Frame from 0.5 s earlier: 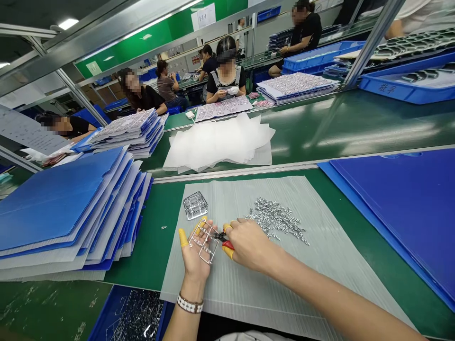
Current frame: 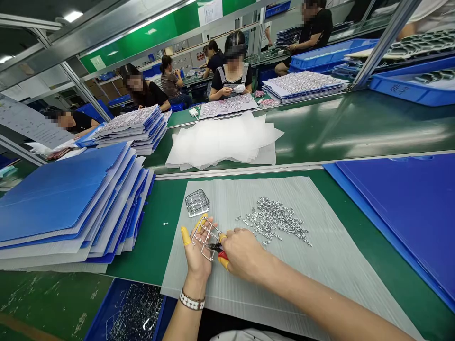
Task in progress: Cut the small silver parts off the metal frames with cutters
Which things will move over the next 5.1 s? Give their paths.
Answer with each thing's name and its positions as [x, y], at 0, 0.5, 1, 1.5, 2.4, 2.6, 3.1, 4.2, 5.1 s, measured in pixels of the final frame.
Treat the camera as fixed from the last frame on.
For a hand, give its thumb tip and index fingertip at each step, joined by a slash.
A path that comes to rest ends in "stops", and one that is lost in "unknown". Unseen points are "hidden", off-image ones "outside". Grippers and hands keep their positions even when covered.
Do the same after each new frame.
red-handled cutters: [220, 251] [219, 251] [225, 239] [226, 237] [224, 238] [228, 235] [223, 227] [217, 239] [210, 249]
silver metal frame: [206, 239] [208, 239] [206, 239] [207, 238] [206, 239] [201, 237] [227, 262] [210, 259] [202, 246]
left hand: [183, 225]/[206, 218] [185, 227]/[206, 219] [184, 224]/[208, 218] [186, 225]/[209, 218] [184, 226]/[207, 219] [179, 227]/[199, 215] [192, 240]/[201, 224] [192, 231]/[212, 228] [184, 231]/[205, 221]
right hand: [220, 254]/[227, 247] [221, 252]/[224, 249] [226, 241]/[232, 235] [225, 240]/[232, 235] [229, 240]/[231, 238] [228, 240]/[230, 238] [216, 233]/[218, 230] [224, 236]/[215, 232] [211, 254]/[215, 247]

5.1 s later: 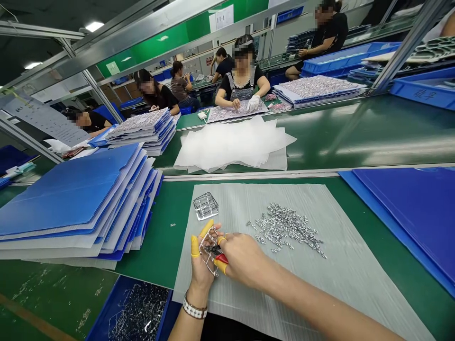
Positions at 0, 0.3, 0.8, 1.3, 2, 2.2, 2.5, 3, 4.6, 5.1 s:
red-handled cutters: [219, 254] [219, 254] [229, 242] [230, 243] [232, 248] [230, 248] [229, 249] [224, 256] [225, 250] [220, 243]
right hand: [219, 258]/[224, 252] [222, 258]/[225, 253] [228, 245]/[235, 241] [228, 245]/[235, 241] [232, 251]/[238, 246] [231, 252]/[237, 246] [233, 252]/[236, 247] [225, 260]/[231, 253] [229, 251]/[222, 247] [223, 248]/[219, 245]

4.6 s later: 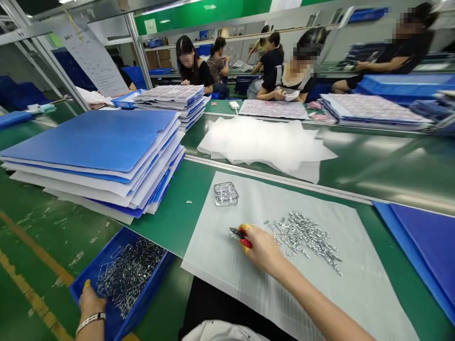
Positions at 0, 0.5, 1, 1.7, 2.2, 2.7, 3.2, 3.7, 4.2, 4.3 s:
red-handled cutters: [242, 238] [236, 230] [256, 230] [236, 234] [232, 236] [241, 233] [270, 222] [294, 228] [243, 227] [239, 226]
small silver part: hidden hidden [246, 232] [225, 228] [223, 231] [226, 231] [253, 220] [279, 223] hidden hidden
right hand: [247, 239]/[239, 234] [238, 235]/[234, 231] [249, 238]/[247, 230] [240, 237]/[236, 232] [242, 239]/[237, 237] [244, 237]/[238, 230] [261, 220]/[258, 212] [286, 226]/[285, 216] [247, 230]/[242, 225] [244, 229]/[241, 225]

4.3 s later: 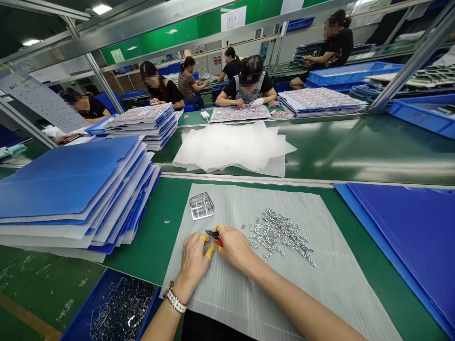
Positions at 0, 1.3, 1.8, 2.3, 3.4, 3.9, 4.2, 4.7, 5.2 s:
red-handled cutters: [216, 238] [221, 231] [232, 233] [235, 235] [238, 236] [247, 234] [271, 231] [267, 240] [242, 225]
silver metal frame: [201, 207] [201, 207] [201, 207] [201, 207] [201, 207] [201, 207] [201, 207] [203, 208] [206, 225]
small silver part: hidden hidden [208, 233] [217, 233] [225, 236] [234, 233] hidden hidden hidden
left hand: [209, 246]/[211, 242] [193, 239]/[196, 236] [203, 234]/[206, 230] [210, 229]/[211, 226] [223, 235]/[220, 235] [232, 232]/[229, 231] [245, 226]/[246, 221] [195, 205]/[192, 204] [193, 215]/[191, 210]
right hand: [221, 240]/[218, 236] [222, 239]/[218, 231] [223, 236]/[220, 226] [226, 238]/[224, 228] [228, 237]/[226, 225] [237, 235]/[235, 223] [264, 230]/[262, 219] [261, 238]/[257, 223] [233, 226]/[232, 222]

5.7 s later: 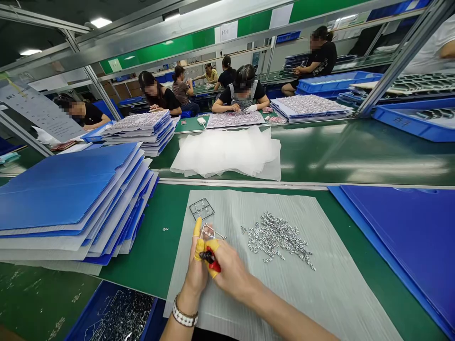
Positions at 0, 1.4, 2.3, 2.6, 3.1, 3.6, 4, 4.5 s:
red-handled cutters: [211, 260] [213, 255] [214, 254] [221, 244] [221, 244] [226, 246] [224, 249] [224, 249]
silver metal frame: [212, 239] [205, 251] [207, 251] [207, 251] [208, 252] [204, 249] stops
left hand: [198, 236]/[203, 223] [187, 236]/[208, 228] [189, 235]/[208, 227] [188, 234]/[211, 228] [190, 236]/[212, 228] [183, 231]/[207, 225] stops
right hand: [212, 259]/[206, 255] [215, 258]/[219, 252] [218, 256]/[221, 252] [220, 245]/[227, 240] [219, 245]/[227, 241] [225, 249]/[232, 243] [224, 251]/[231, 248] [227, 251]/[232, 249]

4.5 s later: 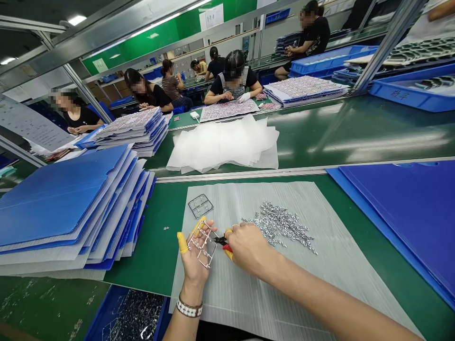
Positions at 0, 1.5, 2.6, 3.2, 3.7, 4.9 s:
red-handled cutters: [225, 243] [230, 233] [215, 246] [211, 247] [212, 247] [219, 237]
left hand: [180, 231]/[205, 220] [185, 232]/[189, 214] [188, 226]/[204, 217] [190, 231]/[205, 221] [191, 231]/[207, 223] [192, 232]/[208, 223]
right hand: [228, 245]/[233, 242] [220, 237]/[222, 238] [215, 249]/[223, 244] [208, 250]/[217, 245] [216, 251]/[221, 247] [216, 240]/[226, 237]

